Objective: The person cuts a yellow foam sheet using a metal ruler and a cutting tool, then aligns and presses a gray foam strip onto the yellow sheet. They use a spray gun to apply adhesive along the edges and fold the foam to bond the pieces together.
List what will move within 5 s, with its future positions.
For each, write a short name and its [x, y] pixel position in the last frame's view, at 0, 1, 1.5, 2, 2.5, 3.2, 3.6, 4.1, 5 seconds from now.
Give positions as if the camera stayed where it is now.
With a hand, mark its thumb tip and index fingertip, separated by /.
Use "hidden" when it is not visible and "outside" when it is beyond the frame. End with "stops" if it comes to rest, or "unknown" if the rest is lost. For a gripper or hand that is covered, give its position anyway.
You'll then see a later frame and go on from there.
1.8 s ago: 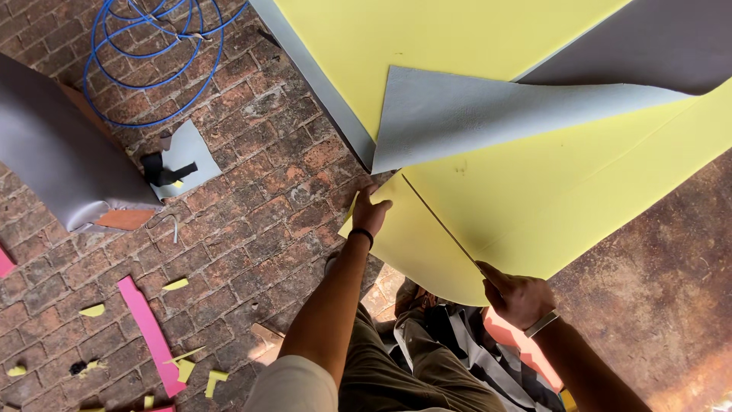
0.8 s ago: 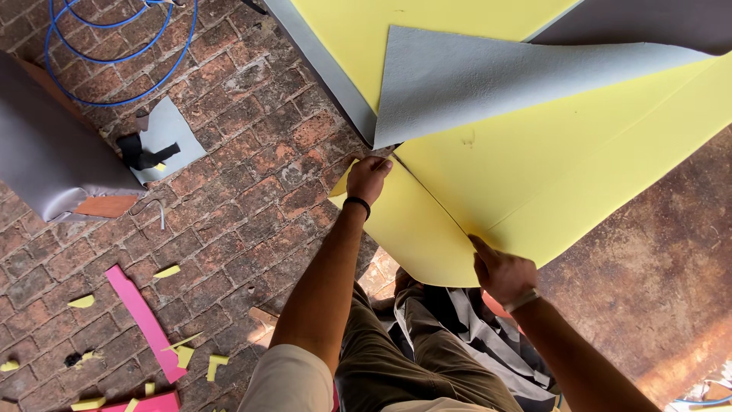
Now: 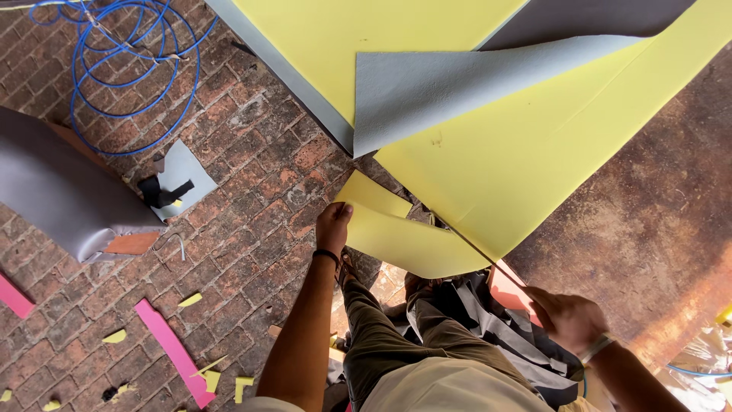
long metal blade: [488, 261] [601, 163] [626, 188] [601, 262] [527, 235] [252, 220] [237, 171] [219, 36] outside
L-shaped yellow foam strip: [526, 212] [555, 180] [572, 178] [605, 218] [425, 275] outside outside [19, 379] hidden
gray upholstery sheet: [475, 78] [475, 78] [475, 78] [475, 78] [475, 78] [475, 78] [475, 78] [475, 78] [519, 123]
left hand: [353, 207]/[353, 209] [402, 215]/[392, 201] [489, 187]/[480, 165] [497, 277]/[491, 247] [329, 315]/[327, 299] outside [84, 377]/[63, 379] [205, 157]/[210, 148] outside
right hand: [529, 300]/[523, 285] [534, 196]/[527, 199] [546, 222]/[543, 225] [544, 276]/[531, 265] [461, 279]/[457, 270] [293, 255]/[293, 249] [280, 216]/[282, 215] [255, 112]/[256, 112] [375, 114]/[431, 109]

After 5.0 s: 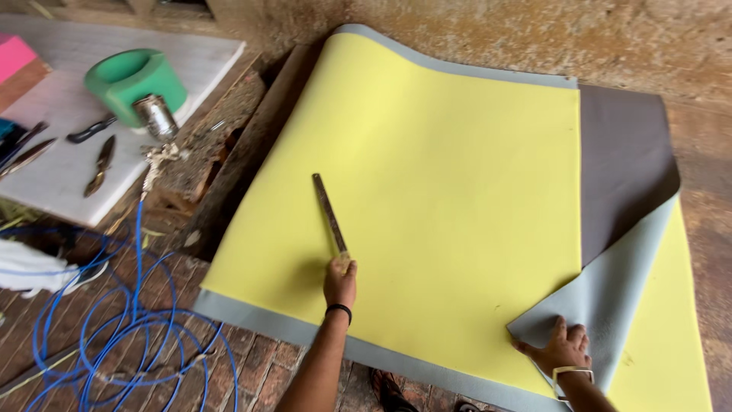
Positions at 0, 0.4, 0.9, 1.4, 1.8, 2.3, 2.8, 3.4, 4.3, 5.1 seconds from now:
gray upholstery sheet: [612, 280] [599, 290] [587, 275] [533, 275] [506, 245] [500, 241] [511, 235] [522, 216] [530, 196] [529, 203]
rectangular yellow foam panel: [663, 326] [663, 326] [663, 326] [663, 326] [663, 326] [663, 326] [653, 268] [665, 242] [682, 200] [693, 234]
left hand: [355, 263]/[345, 260] [417, 300]/[416, 287] [482, 313]/[467, 296] [477, 318]/[465, 317] [440, 348]/[431, 356] [434, 340]/[424, 343] [462, 303]/[451, 310] [565, 274]/[559, 248] [535, 241]/[516, 214] [473, 271]/[462, 274]
right hand: [518, 345]/[562, 316] [524, 340]/[551, 325] [533, 337]/[534, 333] [573, 357]/[588, 337] [532, 363]/[534, 330] [565, 355]/[564, 334] [652, 339]/[670, 323] [661, 280]/[674, 264] [614, 232]/[632, 213] [540, 305]/[551, 270]

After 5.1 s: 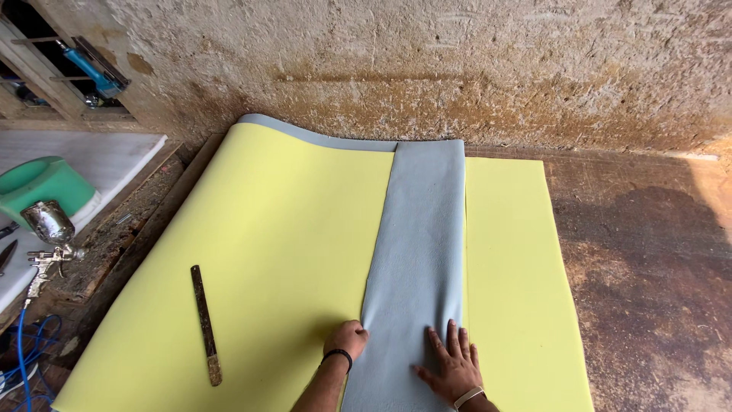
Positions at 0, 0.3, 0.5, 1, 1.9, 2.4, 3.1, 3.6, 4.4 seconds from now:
gray upholstery sheet: [420, 257] [421, 261] [419, 258] [427, 249] [417, 266] [422, 273] [428, 283] stops
left hand: [364, 332]/[357, 336] [355, 344]/[344, 345] [324, 344]/[300, 333] [309, 328]/[291, 296] [290, 326]/[271, 302] [315, 357]/[300, 328] [313, 385]/[302, 352] outside/[310, 394] outside
right hand: [414, 369]/[430, 328] [404, 370]/[418, 329] [405, 372]/[416, 328] [415, 356]/[434, 322] [348, 365]/[383, 342] [381, 371]/[383, 369] [394, 374]/[410, 352] [381, 389]/[387, 360] [178, 380]/[181, 365]

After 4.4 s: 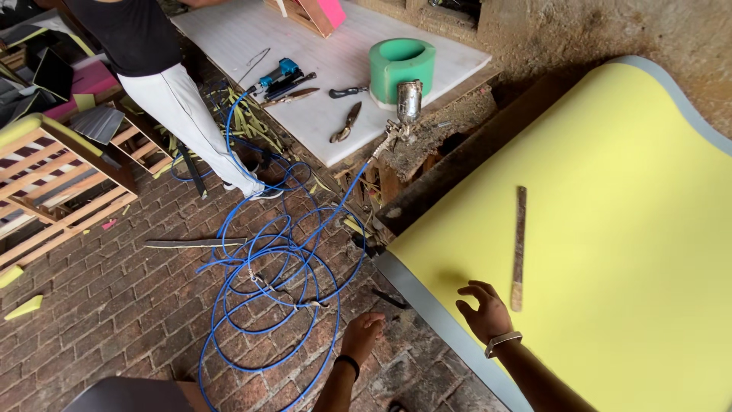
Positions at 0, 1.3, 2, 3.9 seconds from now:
metal spray gun: [404, 118] [404, 116] [494, 136] hidden
blue air hose: [274, 298] [272, 267] [270, 259] outside
left hand: [380, 323]/[383, 316] [332, 221]/[334, 223] [368, 305]/[356, 316] outside
right hand: [459, 304]/[462, 292] [405, 169]/[419, 162] [496, 179]/[497, 174] outside

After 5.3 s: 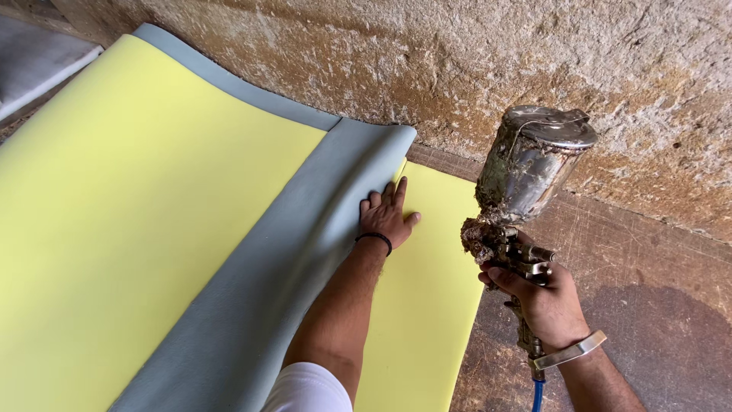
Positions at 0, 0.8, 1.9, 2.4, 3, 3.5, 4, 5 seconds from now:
gray upholstery sheet: [280, 263] [261, 304] stops
rectangular yellow foam panel: [423, 292] [423, 292] [423, 292] [382, 322] [338, 376] outside stops
metal spray gun: [520, 217] [503, 214] [527, 189] [491, 264] [460, 318] [411, 393] outside outside
blue air hose: [538, 396] outside [503, 408] outside outside outside outside outside
left hand: [415, 215]/[401, 176] [380, 387]/[351, 332] [372, 377]/[350, 331] [367, 382]/[351, 347] outside outside outside outside
right hand: [496, 271]/[510, 246] [488, 261]/[495, 236] [492, 238]/[503, 229] [471, 320]/[477, 297] [444, 385]/[451, 343] outside outside outside

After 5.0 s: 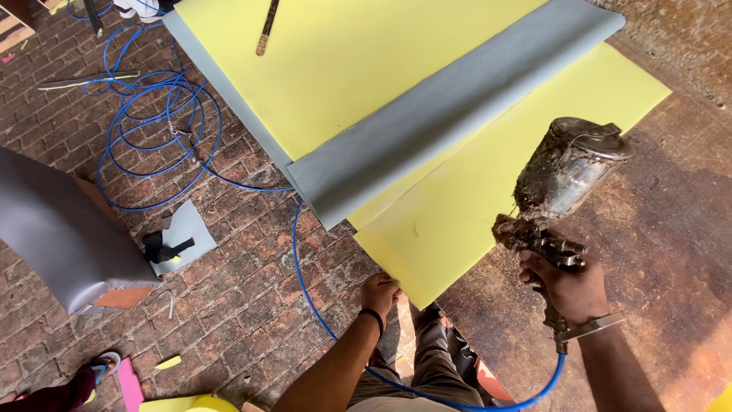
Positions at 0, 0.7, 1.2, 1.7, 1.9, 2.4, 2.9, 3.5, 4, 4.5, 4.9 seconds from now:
gray upholstery sheet: [446, 114] [446, 114] [446, 114] [446, 114] [446, 114] [446, 114] [446, 114] [438, 121] [418, 112] stops
metal spray gun: [549, 217] [718, 180] outside [600, 251] [535, 263] [547, 226] [642, 229] [697, 229] [418, 160] [242, 49] outside
blue air hose: [295, 246] [240, 129] [599, 313] [241, 166] [237, 157] [199, 164] [196, 156] [183, 134] [75, 112] [36, 71] [81, 24]
left hand: [397, 281]/[396, 278] [428, 289]/[421, 277] [431, 281]/[433, 267] [403, 267]/[399, 267] [371, 254]/[369, 251] [352, 265]/[351, 263] [362, 264]/[362, 263] [349, 237]/[351, 236] [253, 195]/[258, 194] [205, 130]/[211, 97] [196, 15]/[197, 5]
right hand: [531, 253]/[548, 230] [655, 206]/[672, 203] [716, 205]/[726, 214] [565, 279]/[572, 272] [511, 294]/[512, 285] [513, 266]/[530, 258] [593, 253]/[616, 248] [611, 237]/[630, 241] [380, 174]/[393, 177] [212, 82]/[242, 62] [195, 12]/[212, 3]

